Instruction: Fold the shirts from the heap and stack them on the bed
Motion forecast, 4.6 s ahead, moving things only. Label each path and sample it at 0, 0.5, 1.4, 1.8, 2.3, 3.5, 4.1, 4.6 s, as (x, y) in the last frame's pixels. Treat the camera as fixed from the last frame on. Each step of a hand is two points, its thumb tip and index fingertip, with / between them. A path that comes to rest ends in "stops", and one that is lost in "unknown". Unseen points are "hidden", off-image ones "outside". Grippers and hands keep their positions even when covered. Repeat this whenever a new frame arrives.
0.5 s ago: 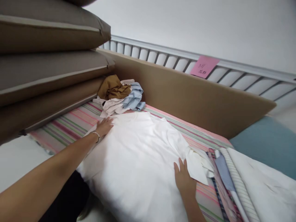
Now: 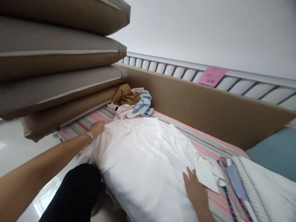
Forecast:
white long-sleeved shirt: (144, 163) (145, 163) (150, 165) (148, 166) (148, 166) (144, 172) (143, 174) (146, 170)
left hand: (102, 126)/(103, 126) (122, 136)/(119, 137) (133, 166)/(136, 155) (113, 157)/(114, 146) (127, 187)/(131, 170) unknown

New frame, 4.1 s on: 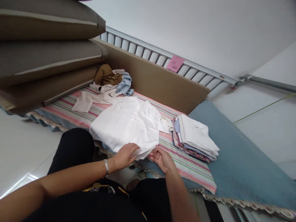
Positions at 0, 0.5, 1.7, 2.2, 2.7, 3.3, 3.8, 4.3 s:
left hand: (136, 158)/(140, 150) (136, 143)/(139, 138) unknown
right hand: (155, 145)/(155, 148) (151, 164)/(153, 165) (145, 165)/(148, 160) (152, 168)/(154, 170) (160, 131)/(159, 133) (159, 128)/(161, 129) (143, 122)/(144, 119) (145, 114)/(146, 112)

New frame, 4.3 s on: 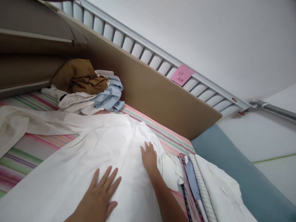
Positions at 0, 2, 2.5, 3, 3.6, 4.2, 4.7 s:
white long-sleeved shirt: (104, 173) (104, 167) (108, 167) (112, 169) (108, 177) (107, 177) (111, 170)
right hand: (139, 151)/(141, 145) (112, 114)/(112, 114) (134, 141)/(137, 137) (144, 133)/(148, 130) (174, 167)/(175, 164) (142, 164)/(139, 161) (158, 145)/(154, 138)

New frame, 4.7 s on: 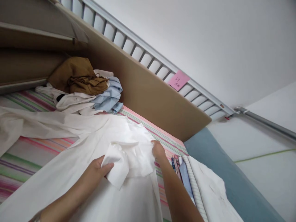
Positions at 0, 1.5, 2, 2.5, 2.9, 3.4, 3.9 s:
white long-sleeved shirt: (111, 173) outside (96, 211) (99, 215) (99, 203) (106, 168) (101, 176)
left hand: (115, 162)/(116, 159) (148, 111)/(149, 104) unknown
right hand: (155, 147)/(151, 140) outside outside outside outside/(143, 220) (145, 141)/(146, 137) (144, 138)/(147, 136)

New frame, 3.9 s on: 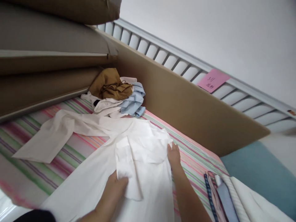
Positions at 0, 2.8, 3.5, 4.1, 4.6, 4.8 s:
white long-sleeved shirt: (127, 176) (124, 190) (125, 175) (126, 174) (125, 177) (126, 177)
left hand: (130, 178)/(132, 172) (135, 183)/(135, 179) (142, 184)/(139, 184) (140, 182)/(140, 176) (137, 174)/(138, 167) (137, 174)/(137, 164)
right hand: (169, 145)/(173, 143) (176, 179)/(176, 173) (169, 138)/(168, 139) (172, 137)/(171, 138) (168, 139)/(169, 139) (175, 160)/(176, 156)

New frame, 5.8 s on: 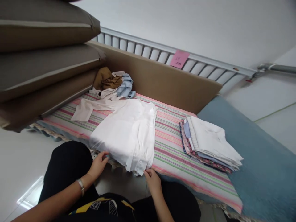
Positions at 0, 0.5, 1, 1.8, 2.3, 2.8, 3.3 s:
white long-sleeved shirt: (127, 131) (126, 132) (125, 129) (119, 133) (117, 129) (124, 129) (127, 131)
left hand: (108, 157)/(109, 153) (95, 134)/(95, 129) (81, 119)/(79, 118) (93, 140)/(91, 140) (93, 142)/(94, 144) (114, 151)/(117, 151) (119, 157)/(123, 156)
right hand: (146, 170)/(145, 173) (130, 153)/(133, 143) (122, 138)/(123, 135) (104, 95)/(104, 92) (110, 77)/(108, 73) (137, 65)/(137, 60) (149, 73)/(148, 68)

